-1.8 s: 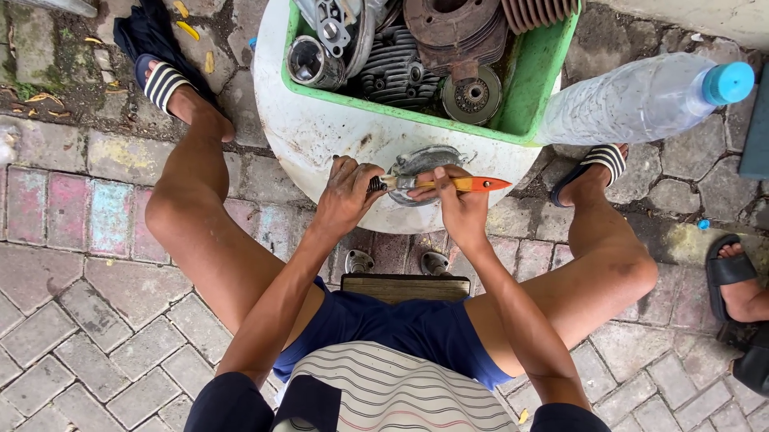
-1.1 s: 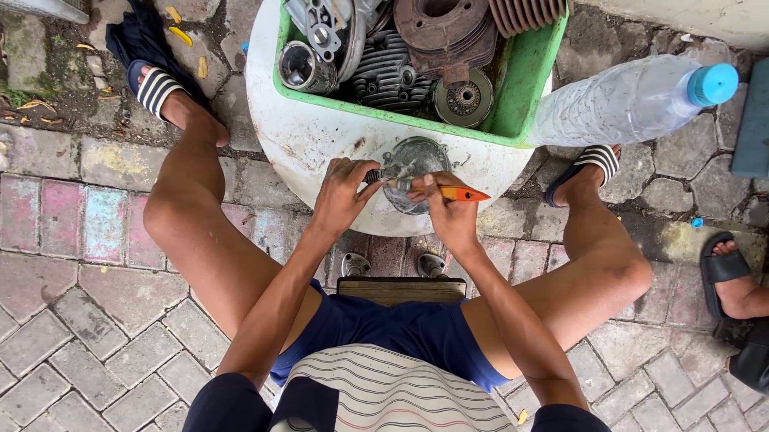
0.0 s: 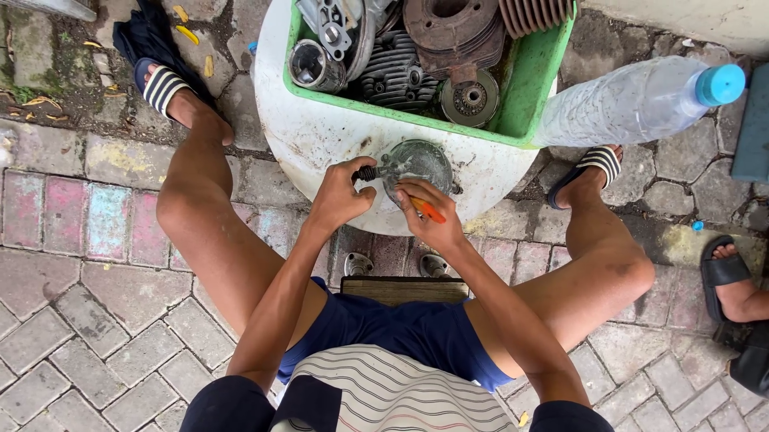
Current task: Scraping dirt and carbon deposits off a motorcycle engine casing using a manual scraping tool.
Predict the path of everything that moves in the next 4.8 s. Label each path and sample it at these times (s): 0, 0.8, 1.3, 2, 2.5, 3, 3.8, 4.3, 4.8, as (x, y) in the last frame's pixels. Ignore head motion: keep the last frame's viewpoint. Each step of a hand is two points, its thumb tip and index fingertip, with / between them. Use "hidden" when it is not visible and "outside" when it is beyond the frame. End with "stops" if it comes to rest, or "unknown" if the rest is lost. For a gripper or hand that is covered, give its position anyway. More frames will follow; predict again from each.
small brush with orange and yellow handle: (418, 204) (444, 177) (436, 194) (390, 229) (371, 237) (384, 246) (453, 241) (471, 211) (467, 198)
left hand: (370, 193)/(380, 163) (371, 191)/(376, 171) (368, 186)/(370, 168) (368, 181)/(372, 164) (368, 183)/(370, 166) (374, 171)/(371, 165) (378, 171)/(370, 166) stops
right hand: (398, 195)/(395, 192) (431, 163)/(423, 162) (418, 181)/(412, 182) (386, 218)/(382, 213) (367, 223)/(371, 220) (378, 236)/(381, 230) (441, 231)/(435, 233) (459, 204)/(449, 204) (457, 192)/(451, 191)

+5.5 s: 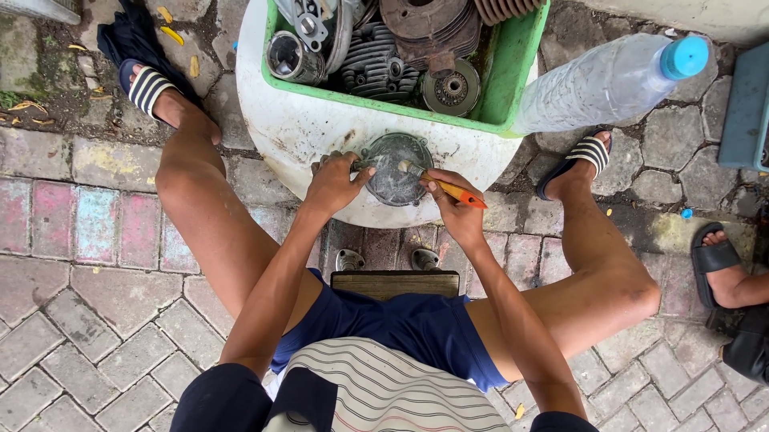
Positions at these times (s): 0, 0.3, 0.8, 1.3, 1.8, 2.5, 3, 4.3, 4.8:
small brush with orange and yellow handle: (446, 186) (443, 195) (430, 196) (419, 203) (419, 194) (402, 195) (391, 211) (397, 164) (393, 162)
left hand: (371, 166)/(358, 157) (371, 167)/(357, 158) (371, 168)/(357, 159) (371, 166)/(357, 158) (366, 176)/(355, 158) (349, 193)/(339, 162) (347, 182)/(339, 161) (356, 174)/(343, 163) (354, 176)/(342, 165)
right hand: (429, 183)/(427, 174) (419, 187)/(421, 181) (412, 185)/(409, 179) (402, 193)/(397, 186) (402, 181)/(399, 173) (387, 188)/(380, 181) (373, 201)/(364, 193) (380, 151)/(377, 156) (376, 147)/(379, 160)

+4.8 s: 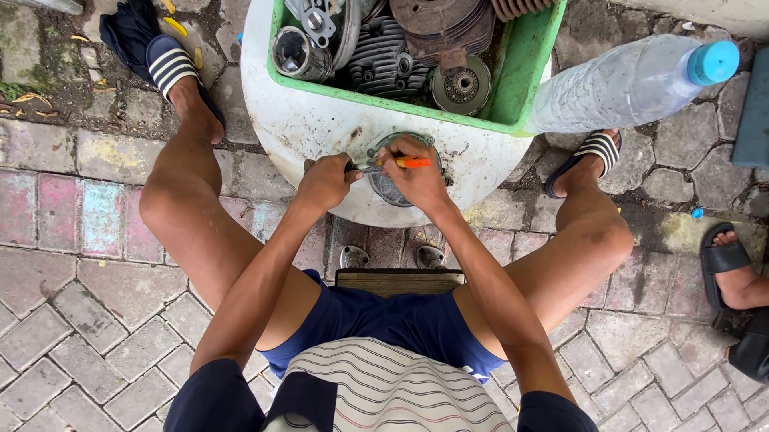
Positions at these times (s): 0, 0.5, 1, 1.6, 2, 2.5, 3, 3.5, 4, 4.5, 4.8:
small brush with orange and yellow handle: (402, 162) (415, 171) (421, 175) (426, 169) (419, 180) (404, 193) (395, 198) (404, 194) (411, 200) (414, 207) (411, 210)
right hand: (385, 147)/(388, 159) (399, 161)/(402, 176) (399, 165)/(405, 180) (411, 153)/(416, 168) (402, 167)/(407, 182) (387, 183)/(397, 193) (377, 190)/(391, 197) (386, 187)/(400, 196) (389, 191)/(403, 203) (391, 195)/(402, 206) (390, 202)/(404, 213)

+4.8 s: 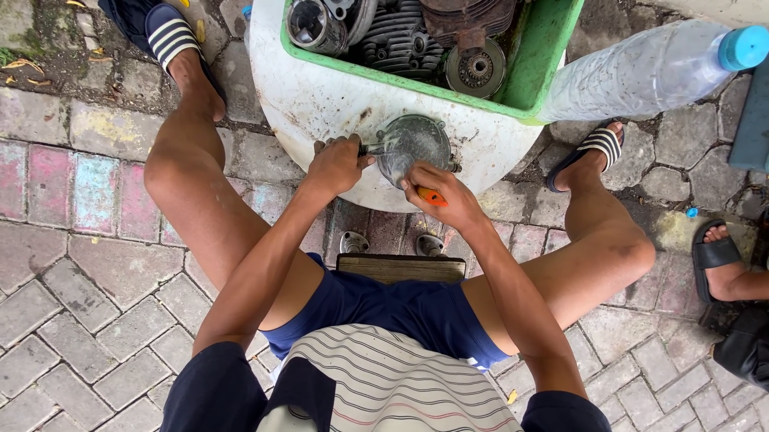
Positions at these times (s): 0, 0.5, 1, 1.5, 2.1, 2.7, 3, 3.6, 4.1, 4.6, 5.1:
small brush with orange and yellow handle: (424, 192) (426, 195) (437, 197) (458, 198) (457, 186) (447, 173) (444, 165) (431, 137) (414, 135) (436, 139) (448, 143)
right hand: (404, 183)/(417, 195) (403, 184)/(413, 192) (413, 185)/(426, 194) (437, 185)/(443, 197) (438, 171)/(443, 185) (423, 157)/(428, 168) (419, 155)/(420, 162) (410, 121)/(410, 128) (392, 120)/(394, 133) (413, 121)/(412, 134) (426, 128)/(427, 151)

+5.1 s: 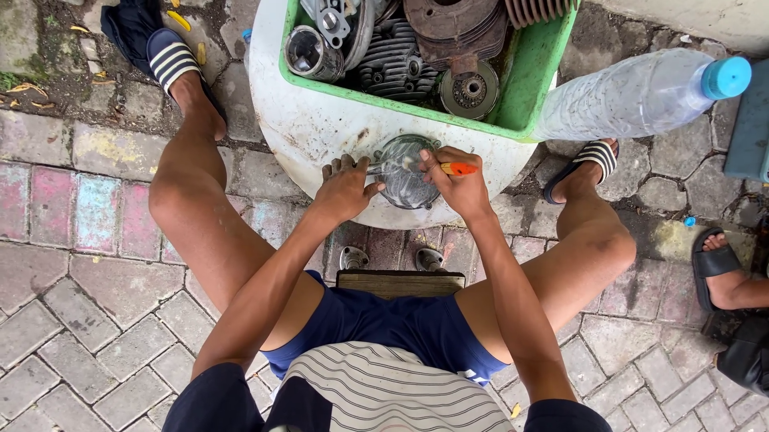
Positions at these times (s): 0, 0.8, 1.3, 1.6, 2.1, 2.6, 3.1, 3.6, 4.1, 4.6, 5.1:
small brush with orange and yellow handle: (443, 168) (450, 174) (440, 180) (439, 185) (447, 183) (463, 186) (472, 186) (481, 190) (486, 189) (480, 178) (454, 179)
right hand: (421, 154)/(423, 175) (428, 163)/(433, 174) (418, 168)/(420, 177) (413, 175)/(420, 190) (425, 174)/(433, 194) (442, 173)/(445, 192) (450, 173)/(455, 191) (461, 173)/(460, 190) (466, 172)/(462, 187) (456, 161)/(453, 175) (429, 165)/(431, 167)

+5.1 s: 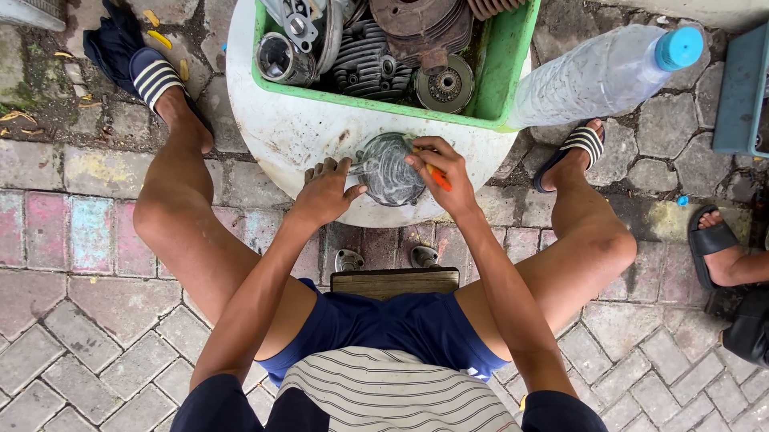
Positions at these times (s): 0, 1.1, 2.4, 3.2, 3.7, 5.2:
small brush with orange and yellow handle: (431, 170) (423, 148) (454, 173) (458, 179) (462, 182) (443, 214)
right hand: (406, 159)/(409, 161) (408, 132)/(404, 144) (429, 157)/(423, 168) (440, 164)/(431, 177) (445, 165)/(437, 179) (422, 197)/(415, 208)

